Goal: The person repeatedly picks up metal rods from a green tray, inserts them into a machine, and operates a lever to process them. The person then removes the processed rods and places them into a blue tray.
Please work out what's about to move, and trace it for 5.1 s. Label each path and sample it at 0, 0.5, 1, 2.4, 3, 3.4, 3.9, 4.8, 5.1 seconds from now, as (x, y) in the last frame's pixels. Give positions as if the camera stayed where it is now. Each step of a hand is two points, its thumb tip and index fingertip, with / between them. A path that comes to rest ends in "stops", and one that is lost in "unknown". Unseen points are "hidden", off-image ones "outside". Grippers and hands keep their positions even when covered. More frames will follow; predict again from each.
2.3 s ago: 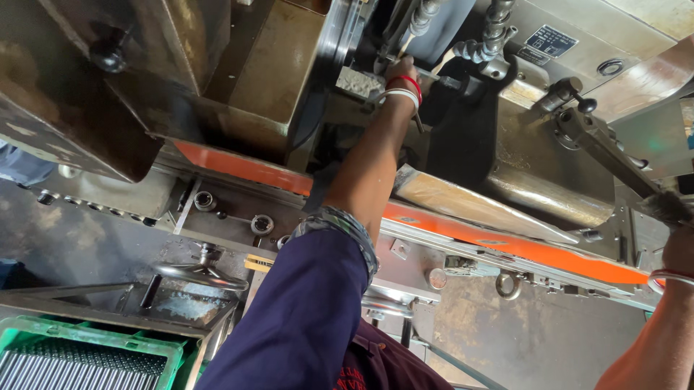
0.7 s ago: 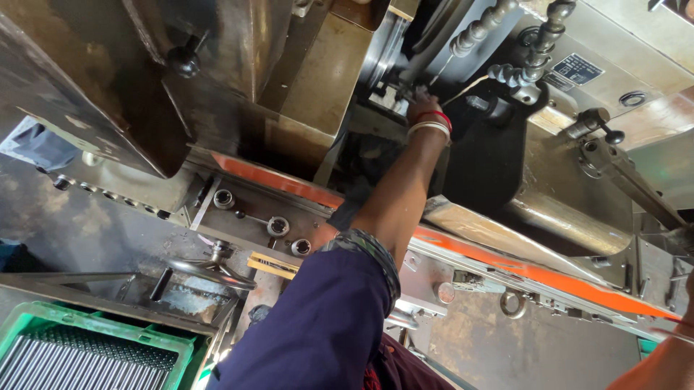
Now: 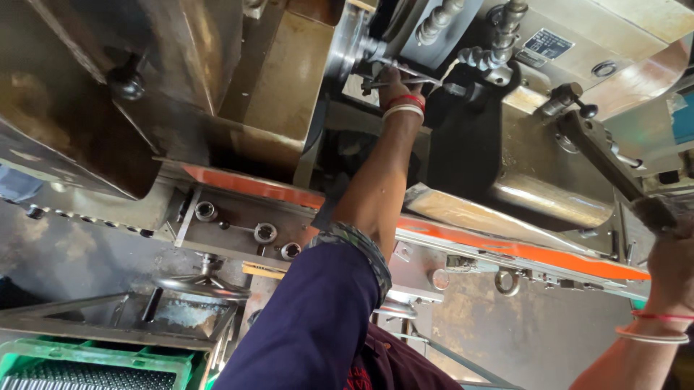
steel rod: (393, 83) (434, 108) (177, 177) outside outside outside hidden hidden hidden
steel rod: (416, 74) (395, 89) (354, 119) hidden hidden hidden hidden hidden hidden
small metal rod clamp: (369, 85) (302, 113) (179, 167) outside outside outside outside outside outside
left hand: (385, 54)/(384, 49) (425, 67)/(428, 59) (212, 177)/(190, 153) outside outside outside outside outside outside
right hand: (682, 231)/(676, 237) (575, 256)/(584, 250) (221, 253)/(217, 224) outside outside outside outside outside outside

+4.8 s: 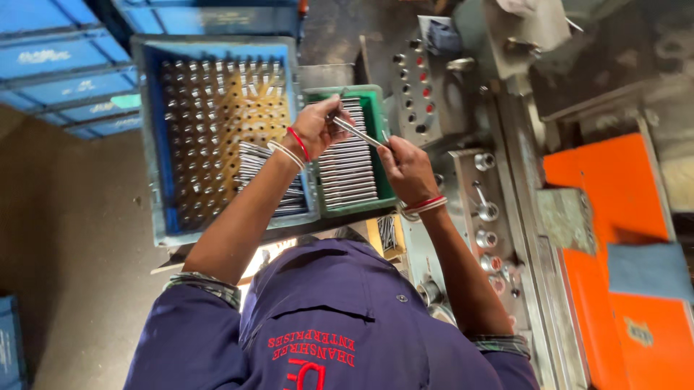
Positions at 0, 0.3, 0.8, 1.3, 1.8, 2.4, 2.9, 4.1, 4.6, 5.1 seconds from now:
steel rod: (358, 132) (396, 155) (405, 156) (374, 195) (385, 128) (334, 166) (366, 135) hidden hidden hidden
small metal rod clamp: (332, 116) (380, 139) (409, 151) (418, 163) (397, 112) (338, 143) (383, 106) hidden hidden hidden
small hex key: (385, 136) (414, 162) (438, 172) (430, 180) (438, 169) hidden hidden hidden hidden hidden
left hand: (338, 91)/(342, 105) (388, 116)/(394, 126) (437, 146)/(420, 161) (431, 154)/(420, 169) (397, 101)/(402, 106) (345, 129)/(347, 131) (399, 99)/(397, 105) outside outside/(689, 297) outside
right hand: (382, 147)/(391, 154) (408, 179)/(417, 179) (443, 191)/(441, 191) (432, 189)/(432, 193) (452, 185)/(454, 212) (424, 348)/(411, 360) (449, 372)/(454, 373) outside unknown

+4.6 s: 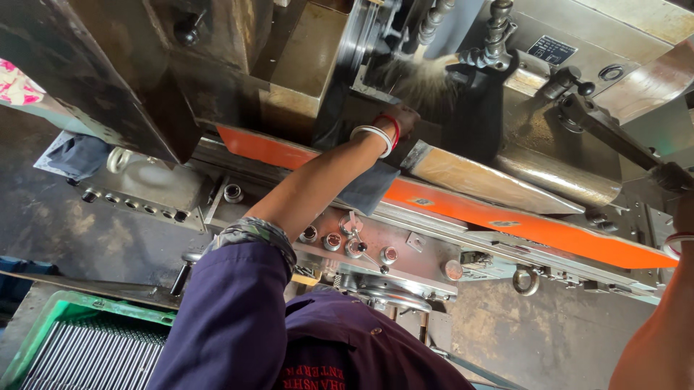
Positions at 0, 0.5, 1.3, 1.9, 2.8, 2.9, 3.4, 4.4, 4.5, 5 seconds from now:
long machine lever with black grip: (623, 145) (620, 143) (627, 151) (625, 151) (632, 152) (633, 152) (638, 152) (626, 148) (624, 148) (630, 141)
steel rod: hidden (430, 64) (430, 64) (428, 59) (396, 70) (396, 73) (400, 67) (401, 67) (404, 66) (398, 76)
steel rod: hidden hidden (427, 101) (423, 97) (414, 76) (412, 73) (417, 59) stops
small metal rod clamp: hidden hidden hidden hidden (380, 65) (380, 66) (395, 48) (396, 49) (396, 45) (389, 44)
small metal rod clamp: hidden (399, 54) (399, 54) (398, 52) (386, 61) (385, 63) (378, 68) (379, 74) stops
left hand: (428, 110)/(425, 114) (431, 65)/(431, 77) (424, 38)/(428, 55) (410, 37)/(425, 47) (399, 52)/(399, 58) (399, 50)/(404, 53) (393, 47)/(400, 43) (397, 49)/(398, 47) (397, 48)/(396, 46) (401, 56)/(404, 57)

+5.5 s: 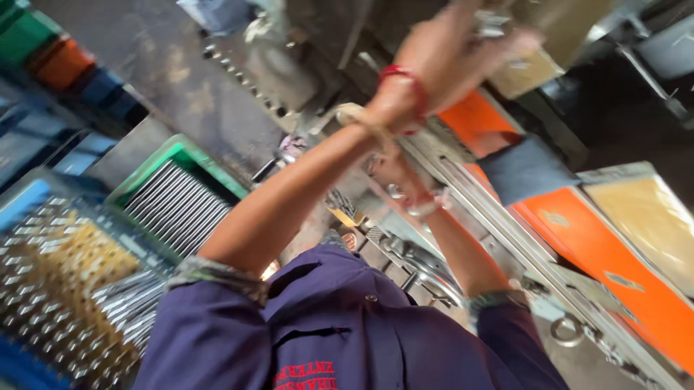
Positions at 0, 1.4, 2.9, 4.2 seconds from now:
steel rod: (483, 32) (55, 243) hidden hidden
steel rod: hidden hidden (114, 240) (169, 307)
small metal rod clamp: (490, 24) (43, 239) (82, 241) (196, 259)
left hand: (506, 38)/(506, 10) (25, 210)/(57, 222) (44, 223)/(74, 233) (195, 247)/(202, 263)
right hand: (360, 159)/(375, 133) (87, 260)/(90, 250) (139, 242)/(156, 239) (203, 283)/(197, 276)

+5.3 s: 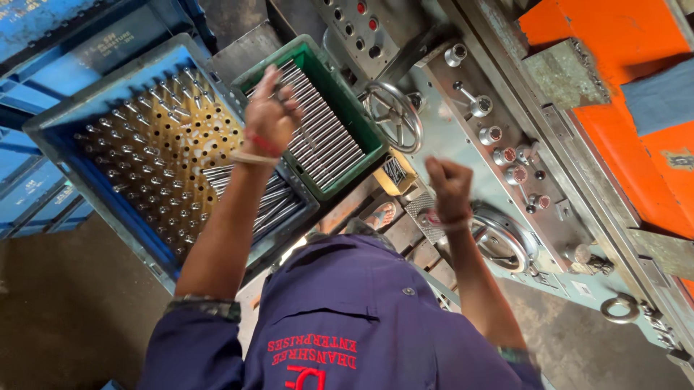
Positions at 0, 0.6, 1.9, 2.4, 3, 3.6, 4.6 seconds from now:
steel rod: (299, 126) (344, 89) hidden hidden hidden hidden outside
small metal rod clamp: (278, 93) (339, 53) hidden hidden hidden hidden hidden
left hand: (270, 69)/(280, 75) (346, 34)/(347, 39) outside outside outside outside outside
right hand: (429, 162)/(430, 185) (492, 284)/(496, 293) outside outside outside outside outside

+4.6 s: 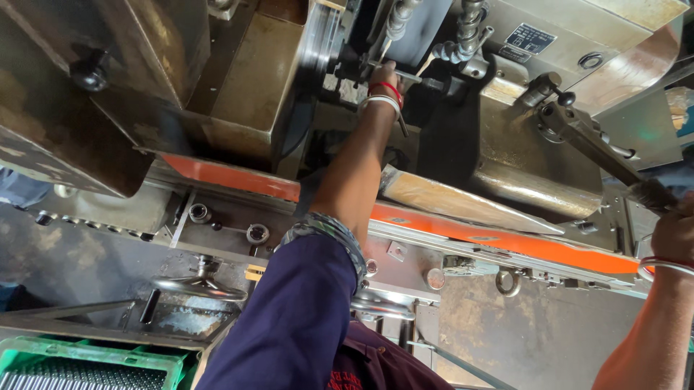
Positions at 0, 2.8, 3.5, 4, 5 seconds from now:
long machine lever with black grip: (605, 159) (608, 159) (575, 152) hidden hidden
steel rod: (401, 74) (379, 79) (397, 108) (113, 225) (133, 331)
steel rod: (399, 117) (399, 74) (391, 83) (382, 94) hidden
small metal rod clamp: (371, 63) (349, 81) (375, 69) (106, 224) (126, 297)
small chrome control lever: (235, 230) (235, 230) (235, 230) (236, 232) (206, 262)
left hand: (396, 43)/(396, 62) (365, 55)/(365, 51) (407, 72)/(411, 60) (138, 221)/(138, 216) (129, 292)/(130, 313)
right hand: (691, 201)/(680, 212) (668, 211)/(679, 219) (466, 274)/(487, 256) (229, 256)/(229, 230) (133, 320)/(137, 319)

